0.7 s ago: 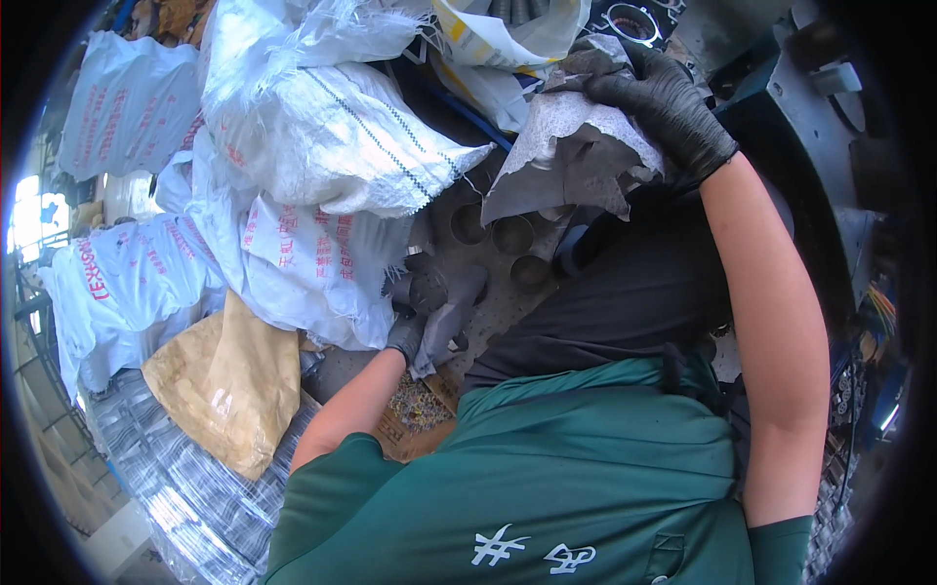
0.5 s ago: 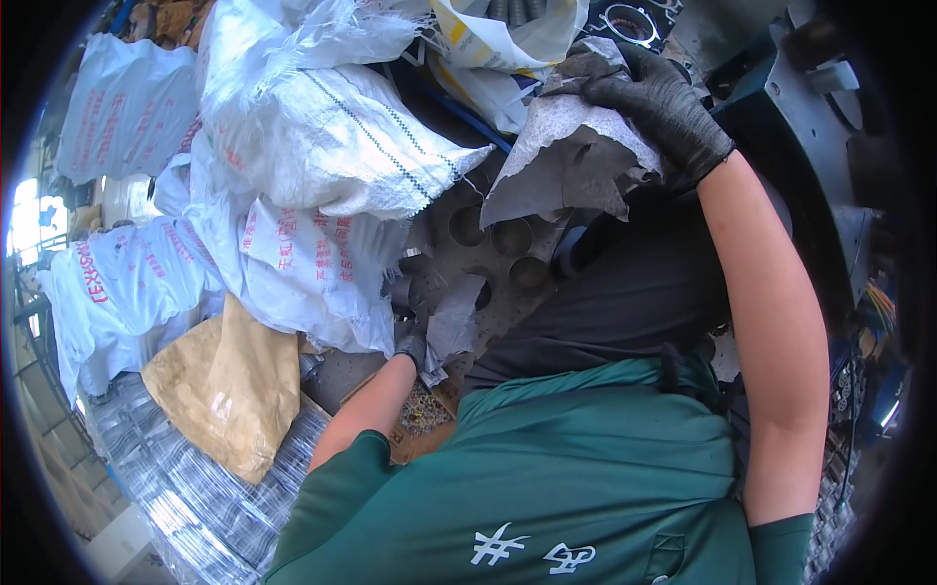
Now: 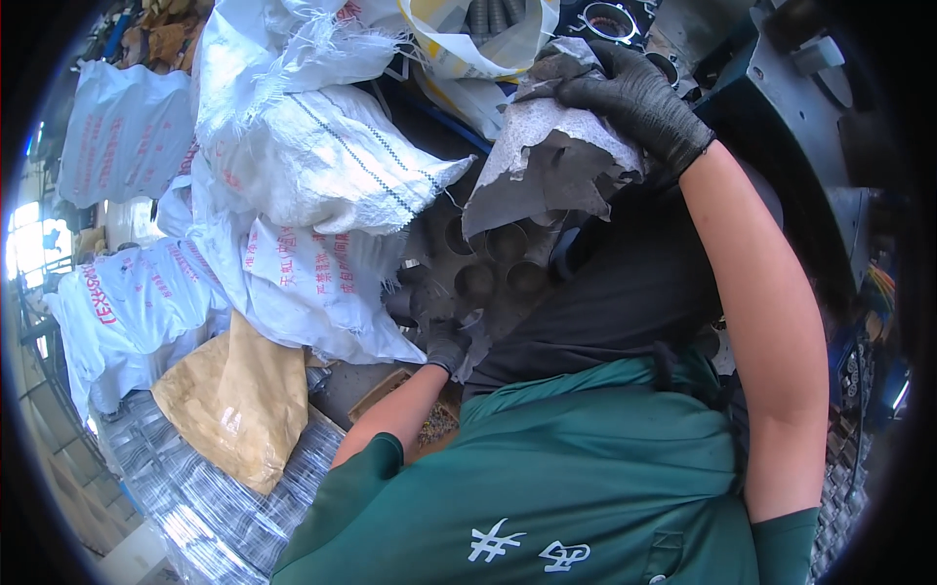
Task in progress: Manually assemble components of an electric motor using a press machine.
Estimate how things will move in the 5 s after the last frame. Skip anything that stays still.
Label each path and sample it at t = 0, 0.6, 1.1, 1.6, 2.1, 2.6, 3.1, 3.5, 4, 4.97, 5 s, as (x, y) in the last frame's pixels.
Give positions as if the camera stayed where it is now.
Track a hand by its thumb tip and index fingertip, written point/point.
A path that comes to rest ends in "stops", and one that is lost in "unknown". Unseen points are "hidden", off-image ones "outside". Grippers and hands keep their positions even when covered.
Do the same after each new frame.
large grey wrapping paper: (553, 154) (583, 217) (557, 202) (526, 128) (537, 130) (532, 135) (535, 139) (536, 139) (537, 142) (549, 142) (550, 145)
grey paper scrap: (466, 336) (487, 268) (506, 173) hidden hidden hidden hidden hidden hidden hidden hidden
crumpled grey paper scrap: hidden hidden hidden (414, 251) (415, 264) (411, 256) (393, 256) (399, 263) (402, 269) (578, 221) (584, 221)
left hand: (467, 335)/(461, 327) (452, 233)/(447, 204) (533, 187)/(527, 151) (396, 258)/(387, 249) (400, 266)/(396, 241) (387, 260)/(384, 250) (417, 283)/(405, 267) (404, 283)/(402, 277) (413, 276)/(408, 270) (597, 195)/(584, 161) (601, 199)/(587, 165)
right hand: (559, 97)/(561, 63) (572, 144)/(519, 80) (545, 137)/(532, 103) (554, 66)/(564, 46) (560, 67)/(560, 52) (557, 66)/(563, 41) (554, 69)/(559, 42) (548, 74)/(553, 37) (552, 80)/(552, 45) (555, 136)/(554, 130) (555, 142)/(544, 146)

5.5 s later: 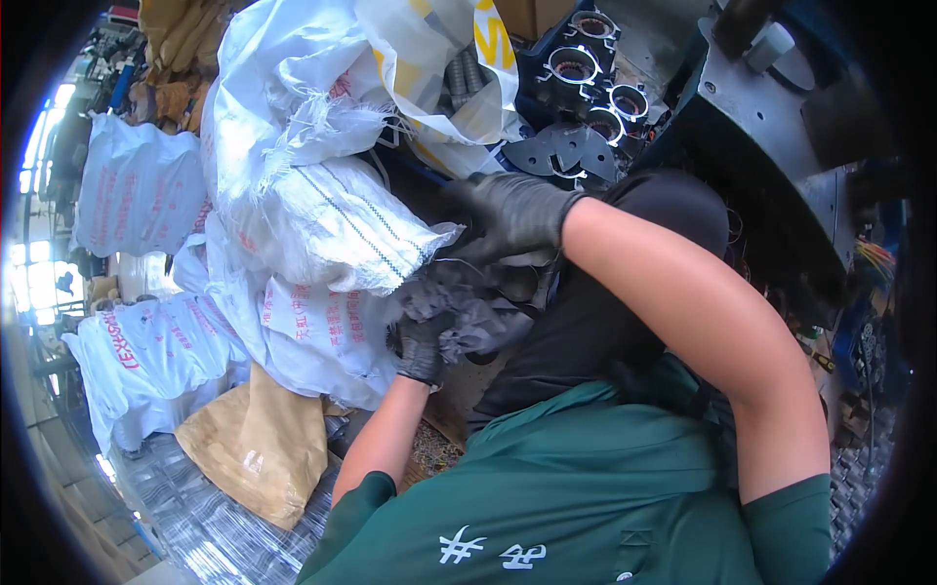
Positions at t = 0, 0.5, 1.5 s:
white woven sack with green stitched stripes: (340, 227) (292, 184) (326, 203)
left hand: (446, 311)/(436, 292) (326, 160)/(306, 148) (329, 183)/(309, 171)
right hand: (472, 253)/(445, 193) (353, 185)/(349, 164) (442, 196)/(430, 161)

